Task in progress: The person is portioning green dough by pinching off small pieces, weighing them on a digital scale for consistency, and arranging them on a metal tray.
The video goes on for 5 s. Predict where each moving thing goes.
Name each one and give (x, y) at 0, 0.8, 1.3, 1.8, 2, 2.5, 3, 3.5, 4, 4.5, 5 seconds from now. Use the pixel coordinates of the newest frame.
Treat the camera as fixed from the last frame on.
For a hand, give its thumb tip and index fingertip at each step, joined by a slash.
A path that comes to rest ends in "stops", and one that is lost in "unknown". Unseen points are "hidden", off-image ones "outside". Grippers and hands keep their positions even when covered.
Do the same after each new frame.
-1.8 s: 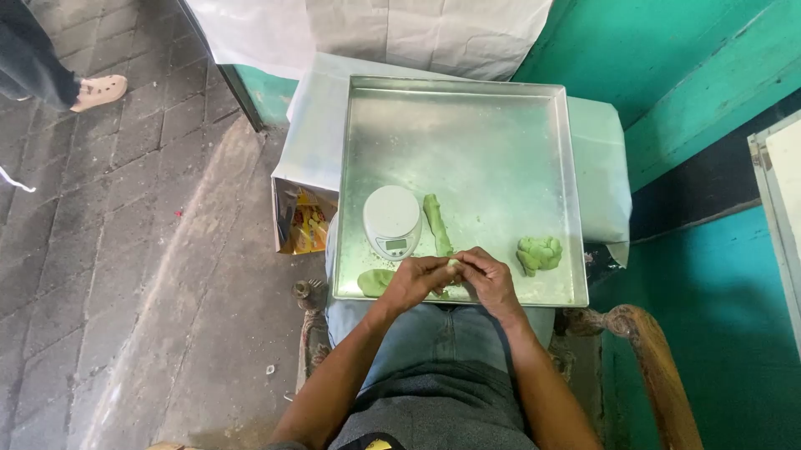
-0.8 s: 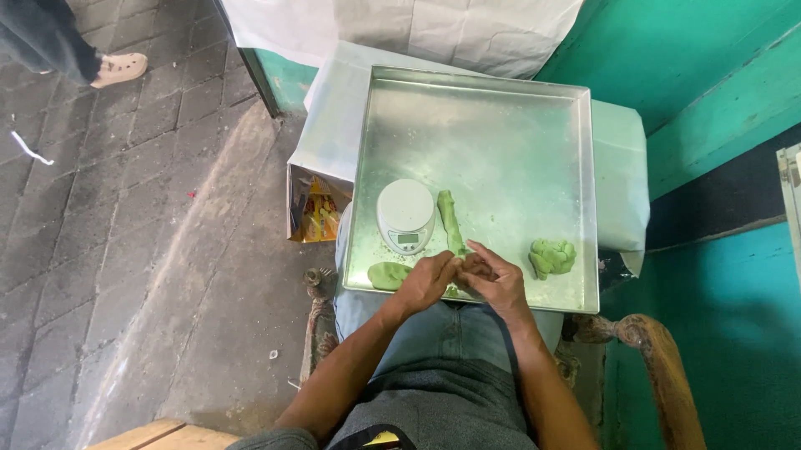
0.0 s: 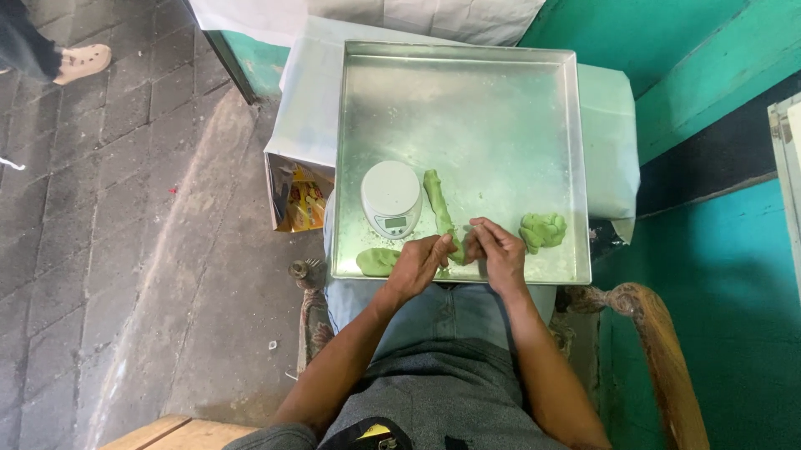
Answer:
white digital kitchen scale: (390, 198) (393, 195) (396, 173) stops
small green dough ball: (476, 229) (484, 225) (481, 225) (484, 224) (490, 221) (484, 221) (493, 197) (490, 210) (476, 201) (480, 206) (478, 209)
flattened green dough lump: (379, 261) (379, 261) (379, 261) (388, 257) (392, 256) (408, 242) (414, 243) (416, 245) (403, 233) stops
left hand: (446, 234)/(454, 256) (412, 235)/(397, 187) (409, 212)/(400, 157) (404, 263)/(391, 248) (408, 272)/(394, 247) (433, 255)/(417, 237) (436, 254)/(420, 238) (433, 256)/(420, 240) (422, 240)/(405, 226) stops
right hand: (478, 229)/(472, 222) (486, 223)/(480, 215) (481, 225)/(480, 217) (484, 222)/(481, 217) (489, 222)/(488, 211) (485, 220)/(483, 212) (494, 198)/(491, 189) (484, 213)/(483, 202) (476, 200)/(469, 192) (481, 210)/(480, 198) (479, 212)/(475, 203)

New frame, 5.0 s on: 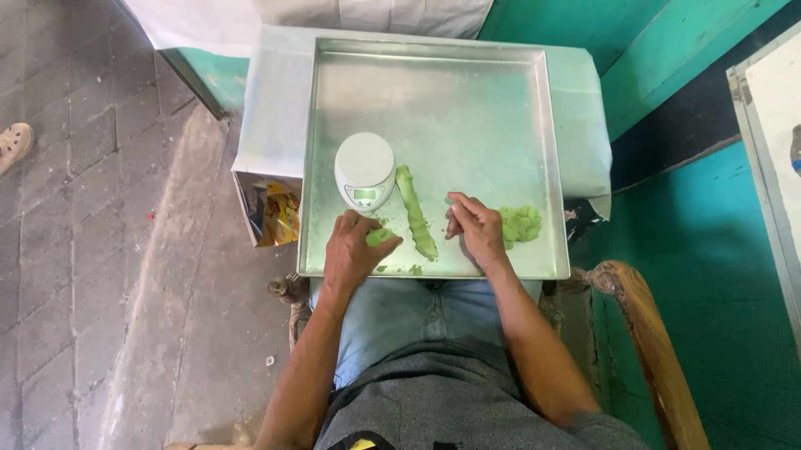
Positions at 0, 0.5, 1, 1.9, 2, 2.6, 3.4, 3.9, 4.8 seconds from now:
small green dough ball: (453, 204) (429, 224) (428, 227) (431, 234) (429, 229) (425, 230) (425, 231) (435, 219) (433, 218)
left hand: (398, 242)/(377, 229) (434, 228)/(430, 210) (424, 227)/(421, 221) (432, 242)/(430, 225) (428, 234)/(424, 222) (419, 227)/(425, 233) (421, 233)/(422, 219) (347, 199)/(342, 194) (363, 205)/(346, 191)
right hand: (454, 207)/(449, 198) (425, 232)/(427, 216) (433, 235)/(436, 223) (436, 233)/(437, 229) (433, 233)/(434, 223) (430, 234)/(432, 224) (425, 237)/(427, 222) (431, 226)/(437, 213) (430, 227)/(437, 214)

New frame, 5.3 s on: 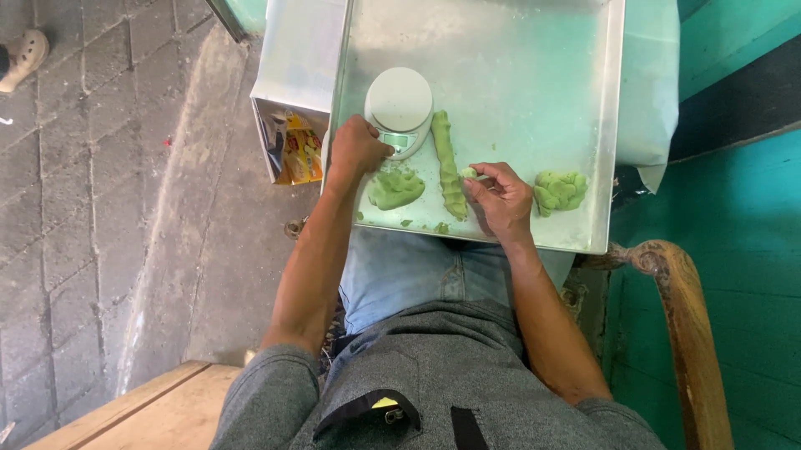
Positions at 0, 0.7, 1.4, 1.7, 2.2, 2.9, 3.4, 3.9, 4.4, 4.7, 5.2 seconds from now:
small green dough ball: (468, 172) (460, 158) (414, 120) (410, 115) (399, 100) (399, 100) (400, 102) (474, 177) (468, 192) stops
left hand: (394, 153)/(374, 139) (387, 148)/(364, 141) (370, 156)/(362, 145) (365, 149)/(361, 137) (369, 159)/(385, 146) (370, 170)/(390, 149) (389, 129)/(393, 105) (470, 179)/(474, 172) (465, 188)/(467, 187) (469, 191)/(472, 182) (472, 203)/(474, 178)
right hand: (465, 181)/(474, 168) (456, 168)/(467, 152) (432, 120)/(431, 107) (410, 124)/(407, 110) (420, 98)/(420, 84) (433, 103)/(433, 93) (462, 135)/(463, 122) (477, 181)/(480, 170) (474, 197)/(479, 187) (470, 193)/(473, 185) (482, 189)/(477, 190)

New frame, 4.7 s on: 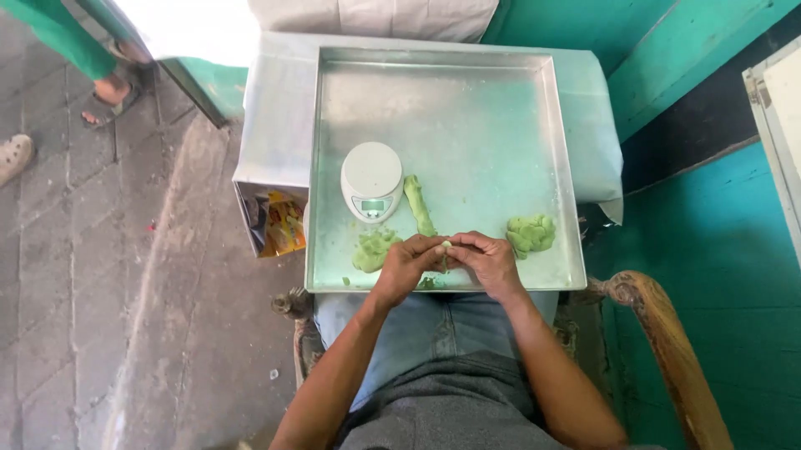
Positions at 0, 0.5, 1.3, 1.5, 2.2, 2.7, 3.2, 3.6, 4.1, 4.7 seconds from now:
small green dough ball: (446, 245) (450, 245) (449, 246) (449, 244) (454, 240) (481, 215) (481, 219) stops
left hand: (445, 247)/(447, 237) (450, 257)/(449, 233) (444, 245)/(442, 244) (443, 242)/(444, 242) (437, 234)/(431, 232) (409, 257)/(397, 236) stops
right hand: (447, 248)/(448, 240) (458, 241)/(455, 242) (448, 253)/(448, 236) (448, 251)/(450, 236) (448, 243)/(442, 238) (481, 220)/(477, 206) (479, 223)/(479, 208) (480, 220)/(473, 216) (470, 227)/(471, 220) (478, 224)/(474, 209)

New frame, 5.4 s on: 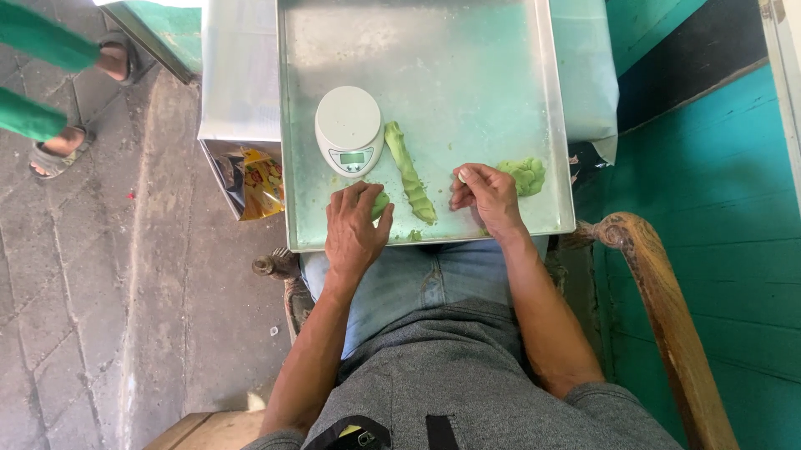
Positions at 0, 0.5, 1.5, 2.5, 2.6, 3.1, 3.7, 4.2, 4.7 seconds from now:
small green dough ball: (462, 175) (461, 175) (448, 182) (481, 100) (494, 68) hidden hidden outside outside
flattened green dough lump: (373, 204) (373, 203) (373, 204) (373, 203) (374, 203) (373, 203) (373, 203) (370, 204) (357, 208)
small green dough piece: hidden hidden hidden hidden hidden hidden hidden (447, 215) (424, 202)
left hand: (389, 208)/(381, 189) (390, 207)/(382, 189) (390, 207)/(380, 189) (389, 207)/(379, 188) (391, 208)/(381, 188) (389, 207)/(380, 188) (389, 207)/(380, 188) (388, 207)/(379, 187) (426, 210)/(422, 190)
right hand: (463, 171)/(455, 170) (457, 171)/(451, 181) (447, 187)/(444, 175) (463, 161)/(506, 140) (436, 189)/(450, 171) (422, 215)/(433, 206) (433, 211)/(424, 204) (449, 227)/(428, 200) (424, 201)/(432, 188)

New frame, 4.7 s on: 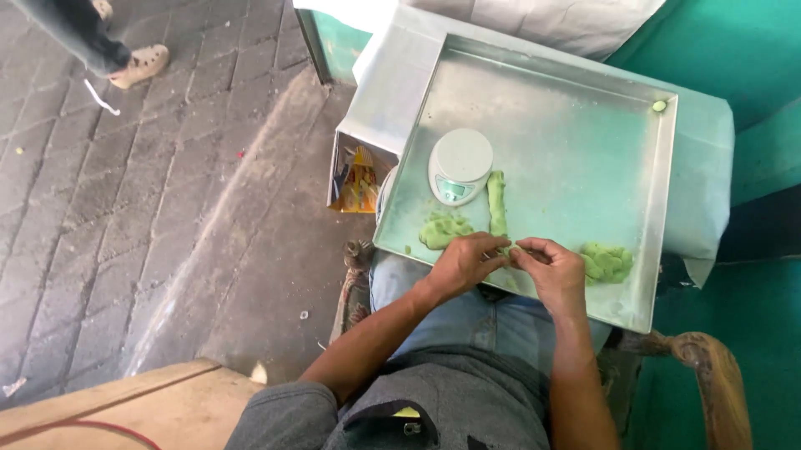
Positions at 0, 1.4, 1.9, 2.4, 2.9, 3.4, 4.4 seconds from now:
small green dough piece: (508, 251) (469, 155) (516, 243) (515, 246) (516, 247) (512, 252) hidden
left hand: (507, 259)/(510, 240) (463, 160)/(470, 141) (513, 249)/(516, 238) (513, 248)/(511, 241) (518, 254)/(514, 240) (511, 247)/(511, 251) (512, 251)/(508, 229)
right hand: (510, 250)/(520, 242) (533, 241)/(529, 242) (516, 245)/(519, 236) (521, 249)/(525, 244) (520, 253)/(521, 247) (513, 259)/(516, 245) (543, 246)/(527, 247)

